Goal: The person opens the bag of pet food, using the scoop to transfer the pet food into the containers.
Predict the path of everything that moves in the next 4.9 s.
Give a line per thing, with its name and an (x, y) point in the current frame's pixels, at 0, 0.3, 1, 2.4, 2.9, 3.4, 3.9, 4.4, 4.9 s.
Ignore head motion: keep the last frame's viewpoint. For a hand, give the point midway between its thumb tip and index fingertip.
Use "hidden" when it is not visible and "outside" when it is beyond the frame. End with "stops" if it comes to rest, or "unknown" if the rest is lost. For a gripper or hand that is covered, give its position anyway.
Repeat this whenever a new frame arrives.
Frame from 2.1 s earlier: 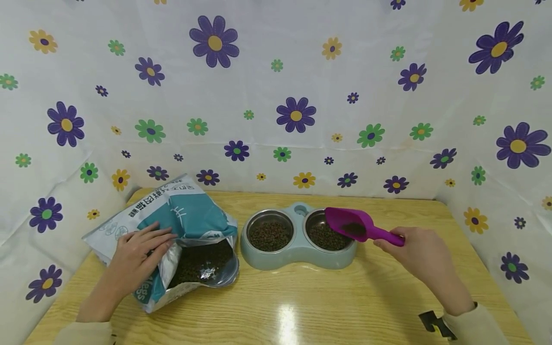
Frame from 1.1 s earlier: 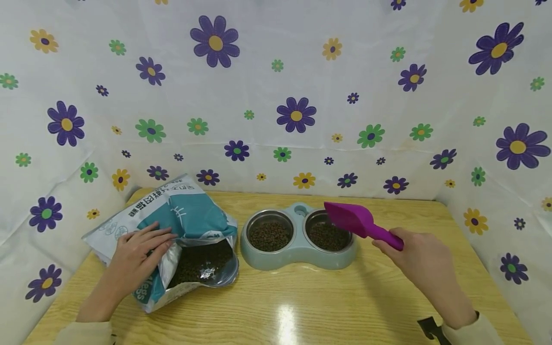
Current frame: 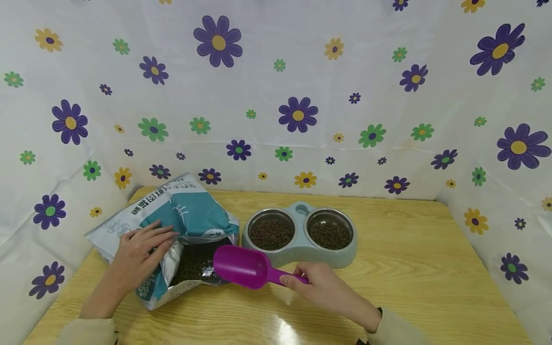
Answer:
purple plastic scoop: (254, 270) (244, 271) (229, 267) (227, 266) (239, 258) (289, 230) (343, 226) (354, 227) (355, 229)
right hand: (278, 276) (267, 278) (240, 275) (256, 273) (269, 268) (312, 249) (356, 241) (365, 241) (366, 244)

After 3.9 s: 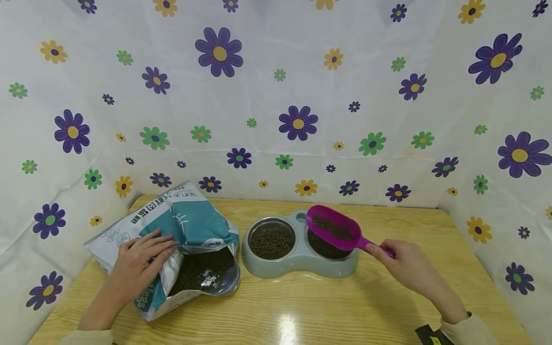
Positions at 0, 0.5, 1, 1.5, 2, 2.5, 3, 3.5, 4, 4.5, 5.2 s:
purple plastic scoop: (344, 234) (356, 235) (357, 237) (356, 237) (350, 239) (361, 236) (357, 235) (314, 253) (273, 275) (254, 278) (226, 268)
right hand: (358, 249) (367, 249) (368, 252) (365, 250) (358, 255) (369, 255) (366, 254) (332, 265) (295, 283) (273, 287) (242, 277)

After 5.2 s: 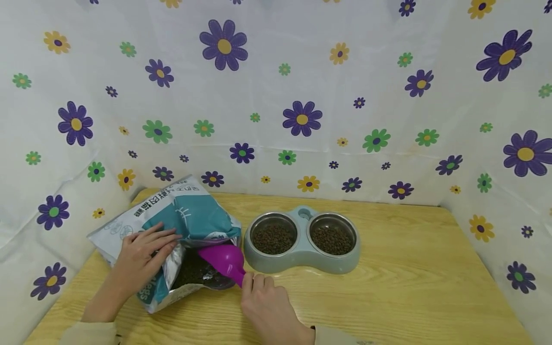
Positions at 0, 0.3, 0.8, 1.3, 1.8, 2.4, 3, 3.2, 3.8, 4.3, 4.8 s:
purple plastic scoop: (229, 263) (230, 269) (230, 272) (235, 277) (239, 266) (262, 250) (341, 236) (355, 235) (362, 233) (360, 231) (363, 236)
right hand: (245, 271) (239, 285) (246, 280) (257, 279) (266, 275) (288, 266) (351, 249) (363, 247) (367, 246) (363, 244) (364, 252)

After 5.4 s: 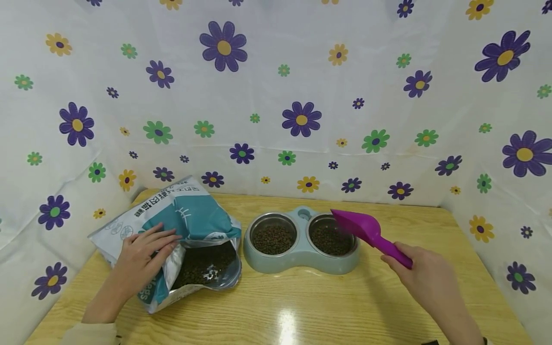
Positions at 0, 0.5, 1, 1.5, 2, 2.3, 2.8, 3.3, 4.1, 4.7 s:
purple plastic scoop: (367, 231) (402, 243) (413, 248) (406, 252) (403, 261) stops
teal and white pet food bag: (173, 240) (173, 240) (173, 240) (174, 240) (172, 240) (172, 239) (171, 241) (172, 242) (171, 242) (154, 217)
left hand: (177, 236) (177, 237) (177, 236) (177, 237) (181, 242) (187, 253) (187, 278) (187, 295) (170, 303) (83, 203)
right hand: (372, 247) (401, 258) (410, 265) (399, 274) (389, 286) (387, 288) (380, 281) (261, 236) (230, 234) (210, 157)

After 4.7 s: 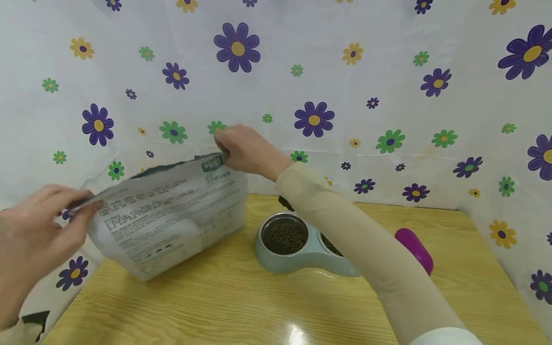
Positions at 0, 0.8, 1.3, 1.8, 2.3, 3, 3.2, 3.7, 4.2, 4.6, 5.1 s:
left hand: (104, 200) (89, 184) (111, 178) (121, 174) (127, 180) (135, 176) (135, 176) (145, 174) (152, 172) (157, 173) (163, 166)
right hand: (223, 157) (211, 148) (201, 151) (197, 153) (194, 157) (195, 155) (197, 155) (192, 157) (189, 160) (187, 161) (178, 163)

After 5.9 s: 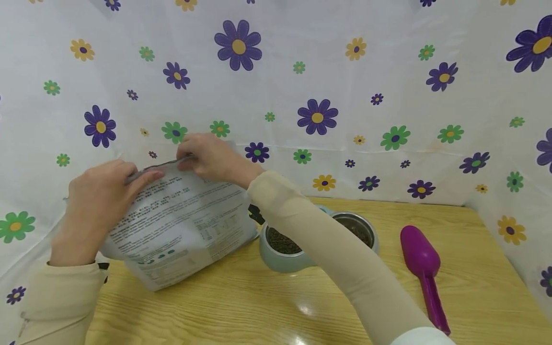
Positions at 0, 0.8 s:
teal and white pet food bag: (178, 221) (171, 211)
left hand: (148, 183) (134, 174)
right hand: (176, 166) (174, 150)

